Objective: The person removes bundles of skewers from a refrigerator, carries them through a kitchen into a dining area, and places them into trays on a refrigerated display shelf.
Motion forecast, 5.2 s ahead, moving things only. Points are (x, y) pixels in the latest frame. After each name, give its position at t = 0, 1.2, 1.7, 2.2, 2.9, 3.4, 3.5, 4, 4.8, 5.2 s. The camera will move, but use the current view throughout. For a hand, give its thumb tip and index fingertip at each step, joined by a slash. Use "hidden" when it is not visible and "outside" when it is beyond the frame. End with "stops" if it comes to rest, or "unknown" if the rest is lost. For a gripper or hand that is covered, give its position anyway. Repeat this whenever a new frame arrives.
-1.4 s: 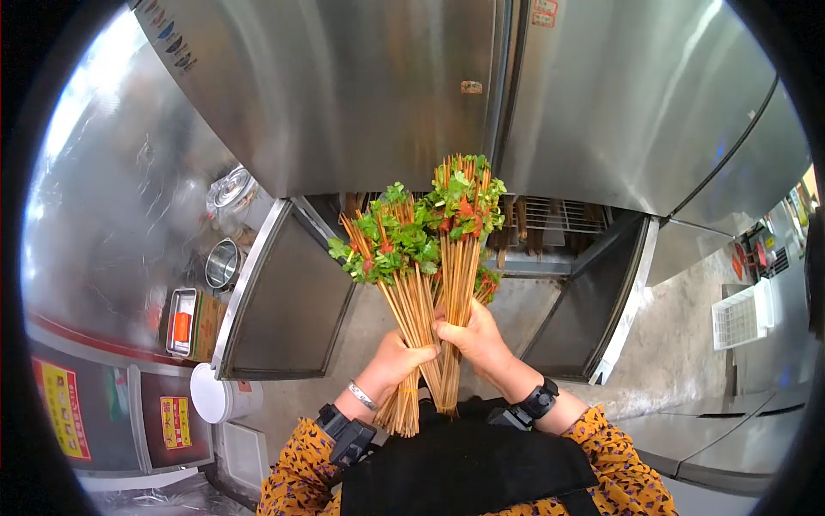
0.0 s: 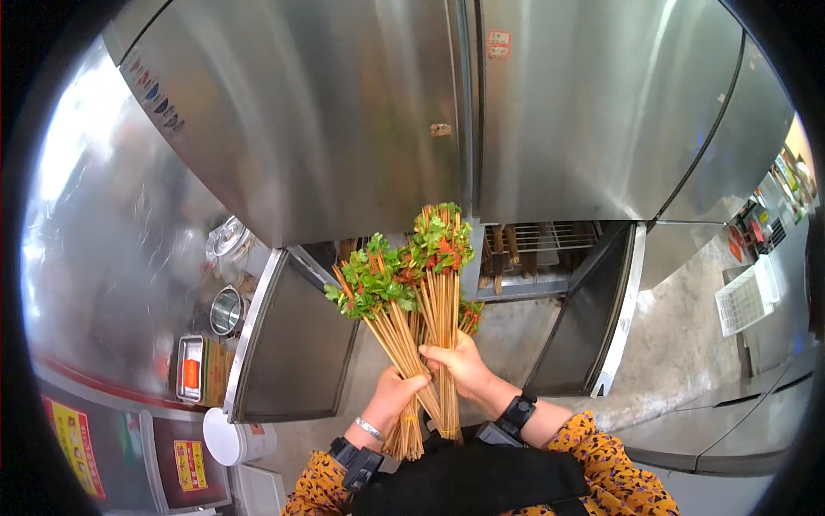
large bunch of cilantro beef skewers: (393, 335) (401, 341) (391, 339) (408, 336) (407, 371) (460, 340) (468, 337) (479, 341) (472, 341) (478, 347)
bundle of cilantro beef skewers: (441, 303) (482, 220) (515, 292) (382, 358) (493, 364) (511, 343) (527, 333) (536, 306) (496, 268) (520, 292)
bundle of cilantro beef skewers: hidden hidden hidden hidden hidden (538, 340) (535, 330) (521, 290) (489, 260) (497, 273)
left hand: (428, 376)/(430, 364) (433, 386)/(433, 383) (423, 378)/(422, 374) (387, 370)/(386, 363) (395, 389)/(399, 375) (449, 356)/(456, 347) (455, 352)/(461, 345) (466, 350)/(470, 345) (462, 350)/(463, 347) (467, 358)/(472, 354)
right hand: (423, 344)/(429, 339) (444, 253)/(457, 260) (475, 401)/(488, 390) (438, 416)/(435, 395) (515, 422)/(520, 409) (518, 387)/(524, 380) (522, 374)/(529, 365) (517, 323)/(518, 318) (488, 276)/(493, 275) (508, 307)/(509, 308)

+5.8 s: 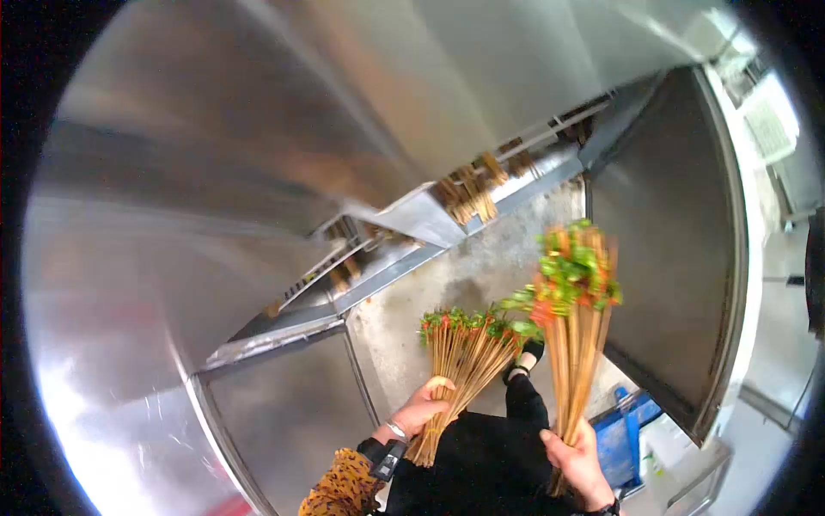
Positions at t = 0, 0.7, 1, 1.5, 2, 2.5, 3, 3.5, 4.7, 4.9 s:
large bunch of cilantro beef skewers: (462, 368) outside (173, 502) (251, 506) (271, 499) outside outside outside hidden hidden
bundle of cilantro beef skewers: (575, 342) (752, 392) (712, 388) (673, 418) (677, 441) (718, 410) (710, 397) (727, 403) hidden hidden
steel refrigerator door: (670, 252) (655, 247) (622, 236) (552, 168) (552, 168) (552, 168) (552, 168) (552, 168) hidden hidden
steel refrigerator door: (284, 419) (284, 419) (284, 419) (284, 419) (334, 383) (329, 319) (299, 345) (299, 345) hidden hidden
left hand: (451, 406)/(454, 389) outside outside (246, 515)/(252, 506) outside/(274, 501) outside outside outside unknown
right hand: (543, 436)/(553, 428) (730, 393)/(726, 377) (673, 385)/(666, 374) (637, 423)/(634, 417) (644, 446)/(644, 438) (684, 451)/(686, 452) (678, 449)/(681, 448) (693, 458)/(696, 457) unknown

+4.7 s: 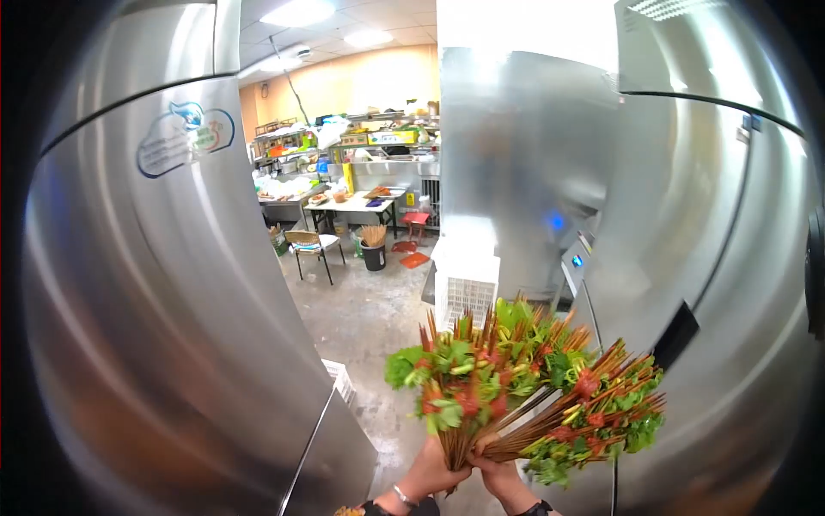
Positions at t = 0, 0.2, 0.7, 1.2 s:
large bunch of cilantro beef skewers: (458, 393) (449, 304) (403, 265) (308, 268)
bundle of cilantro beef skewers: (580, 419) (513, 306) (429, 236) (394, 245)
left hand: (464, 461)/(458, 425) (474, 369)/(473, 356) (414, 286)/(417, 286) (318, 279)/(320, 281)
right hand: (470, 460)/(476, 454) (466, 355)/(472, 351) (434, 260)/(436, 257) (408, 249)/(409, 249)

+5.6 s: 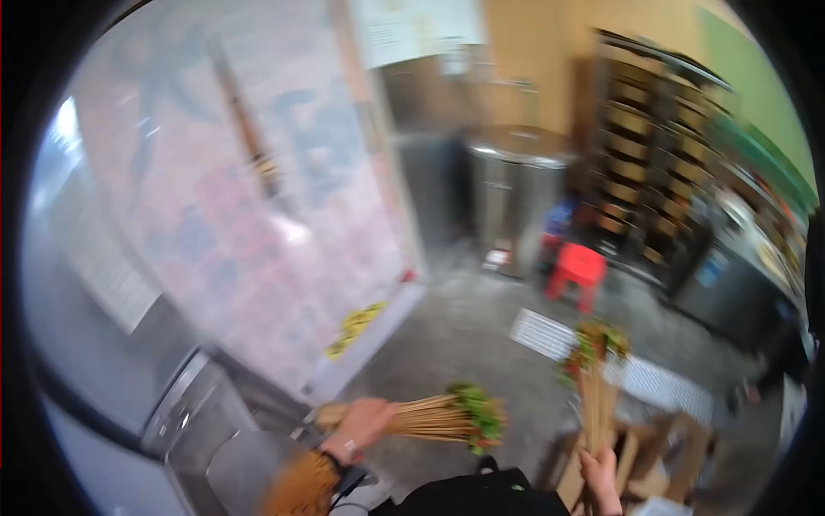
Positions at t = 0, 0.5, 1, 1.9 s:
large bunch of cilantro beef skewers: (425, 418) (362, 303) (295, 299) (228, 293)
bundle of cilantro beef skewers: (597, 393) (478, 298) (390, 238) (314, 186)
printed fabric door curtain: (245, 193) (245, 193) (211, 221) (176, 255)
left hand: (382, 424)/(391, 411) (356, 296)/(357, 294) unknown
right hand: (579, 452)/(583, 451) (488, 355)/(495, 349) unknown

